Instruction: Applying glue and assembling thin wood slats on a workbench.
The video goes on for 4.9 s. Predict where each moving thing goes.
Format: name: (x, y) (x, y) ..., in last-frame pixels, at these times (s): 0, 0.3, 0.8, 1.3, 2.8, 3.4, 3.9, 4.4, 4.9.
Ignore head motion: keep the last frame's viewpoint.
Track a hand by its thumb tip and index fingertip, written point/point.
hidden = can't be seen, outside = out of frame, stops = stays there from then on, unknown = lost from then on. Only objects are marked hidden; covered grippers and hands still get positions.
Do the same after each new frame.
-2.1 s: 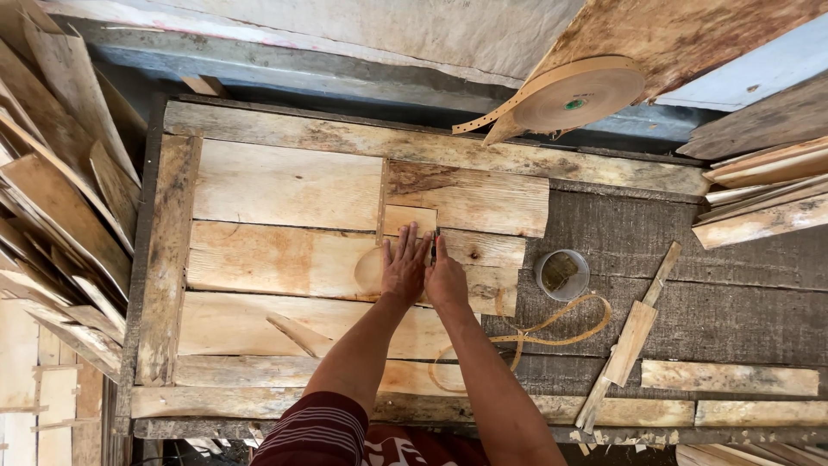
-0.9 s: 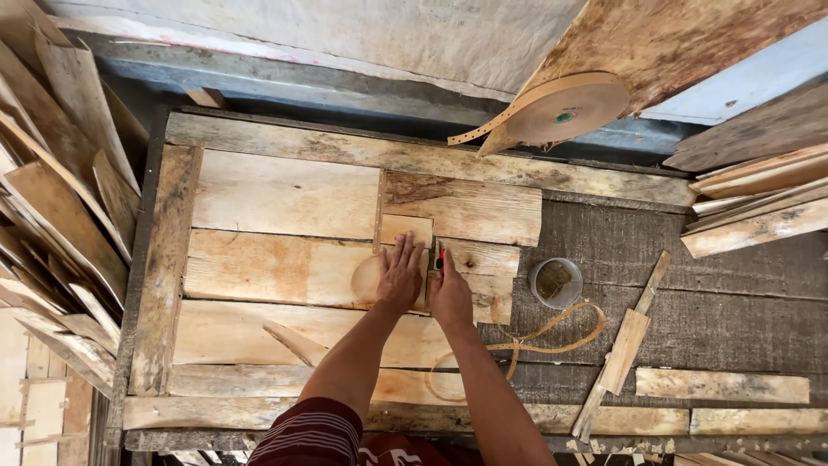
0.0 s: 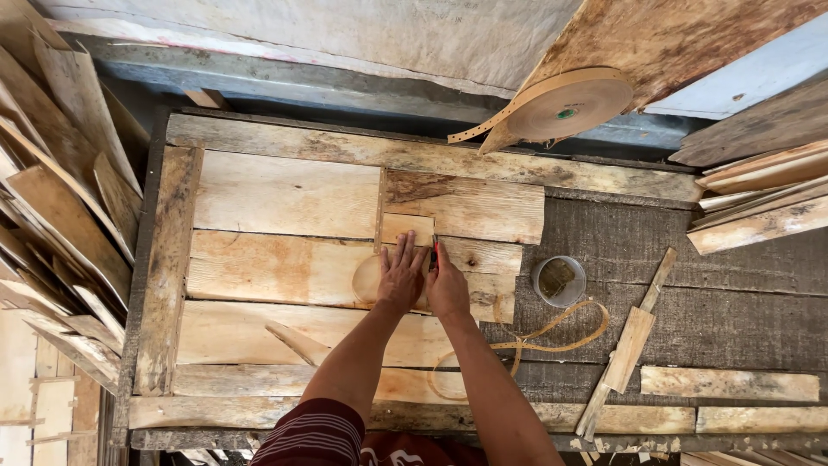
red utility knife: (436, 252) (436, 252) (433, 252) (433, 251) (434, 250) (439, 258) (458, 237) stops
right hand: (432, 271)/(442, 240) (431, 272)/(442, 241) (430, 273)/(441, 242) (427, 276)/(441, 244) (430, 270)/(441, 240) (437, 277)/(447, 249) (474, 245)/(460, 230) (483, 248)/(460, 228) (484, 249)/(459, 230)

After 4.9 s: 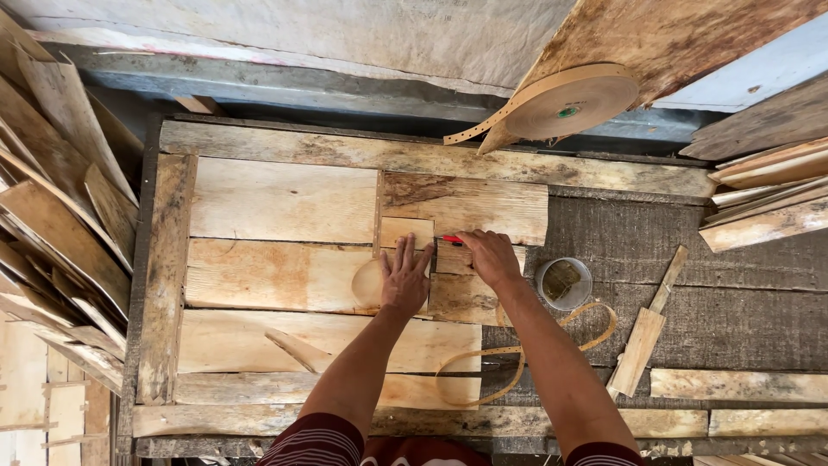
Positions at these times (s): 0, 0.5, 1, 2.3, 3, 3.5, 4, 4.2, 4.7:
red utility knife: (458, 239) (455, 236) (459, 238) (475, 237) (437, 254) stops
right hand: (484, 251)/(459, 233) (473, 244)/(456, 228) (469, 246)/(456, 227) (485, 248)/(477, 234) (436, 275)/(447, 242) (436, 275)/(447, 242) (433, 275)/(445, 242) stops

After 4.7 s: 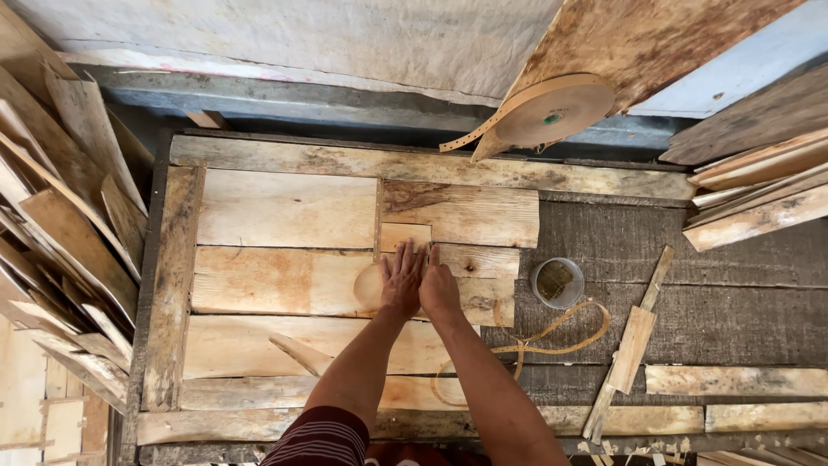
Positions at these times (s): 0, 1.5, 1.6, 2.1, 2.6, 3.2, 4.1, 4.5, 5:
red utility knife: (431, 258) (440, 266) (437, 266) (465, 265) (475, 276) stops
right hand: (428, 273)/(439, 245) (437, 282)/(449, 254) (435, 283)/(445, 253) (462, 275)/(471, 264) (438, 280)/(436, 263) (427, 258)/(432, 253) (427, 252)/(433, 254) stops

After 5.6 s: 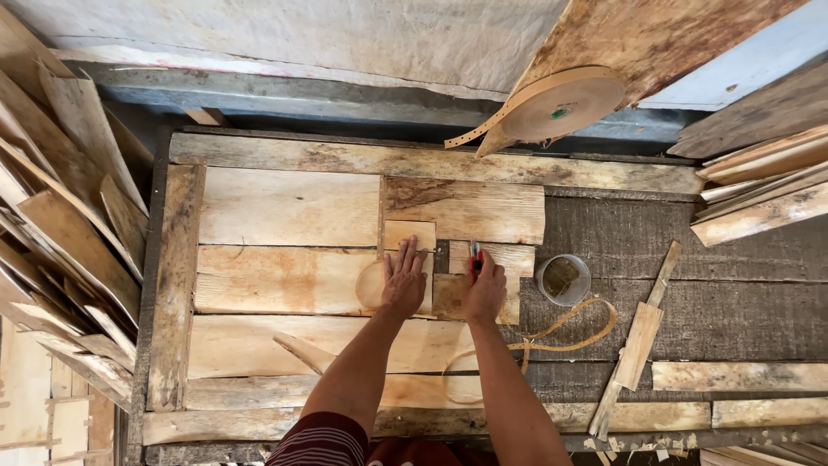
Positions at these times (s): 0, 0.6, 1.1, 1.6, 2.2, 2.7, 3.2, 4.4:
red utility knife: (476, 265) (441, 260) (438, 258) (437, 260) (439, 265) (438, 266) (438, 265) (442, 288)
right hand: (470, 270)/(487, 251) (435, 272)/(450, 244) (434, 270)/(449, 242) (433, 270)/(447, 244) (435, 281)/(449, 253) (433, 283)/(450, 255) (432, 280)/(449, 254) (437, 293)/(448, 283)

